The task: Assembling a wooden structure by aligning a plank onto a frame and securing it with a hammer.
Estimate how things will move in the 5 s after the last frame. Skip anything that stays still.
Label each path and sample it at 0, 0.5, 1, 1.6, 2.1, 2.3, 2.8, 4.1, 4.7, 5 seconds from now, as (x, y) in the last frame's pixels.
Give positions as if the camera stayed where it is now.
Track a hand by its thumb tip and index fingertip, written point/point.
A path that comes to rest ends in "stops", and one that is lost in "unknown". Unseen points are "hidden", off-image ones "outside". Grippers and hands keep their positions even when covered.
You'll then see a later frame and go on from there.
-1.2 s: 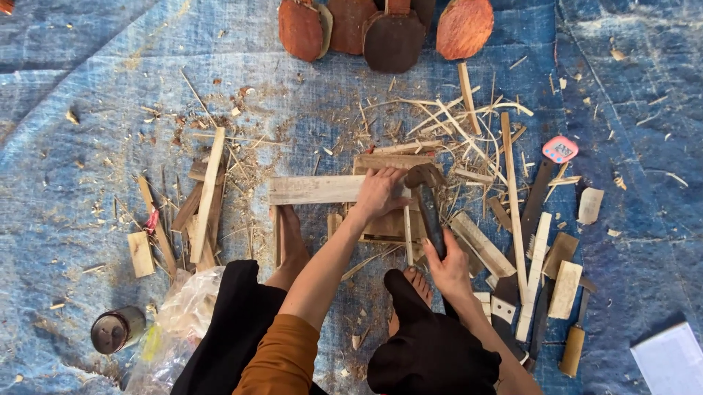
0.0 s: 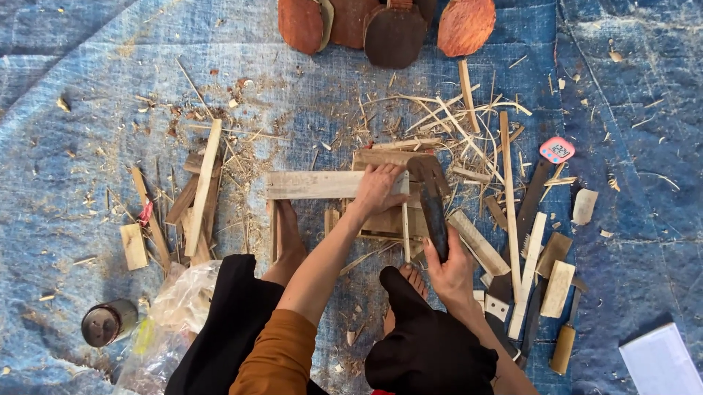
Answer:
claw hammer with black handle: (433, 206) (427, 216) (433, 204) (434, 211) (439, 213) (439, 219) (427, 211) (421, 211) (432, 204) (427, 205)
left hand: (406, 199)/(406, 168) (405, 198)/(407, 167) (393, 189)/(404, 169) (396, 183)/(405, 169) (406, 200)/(407, 170) stops
right hand: (428, 239)/(435, 227) (426, 246)/(436, 229) (455, 224)/(449, 201) (452, 231)/(446, 208) (439, 249)/(444, 224) (427, 252)/(437, 228) (421, 242)/(433, 221) (421, 239)/(431, 222) (425, 235)/(436, 217) (424, 237)/(437, 220)

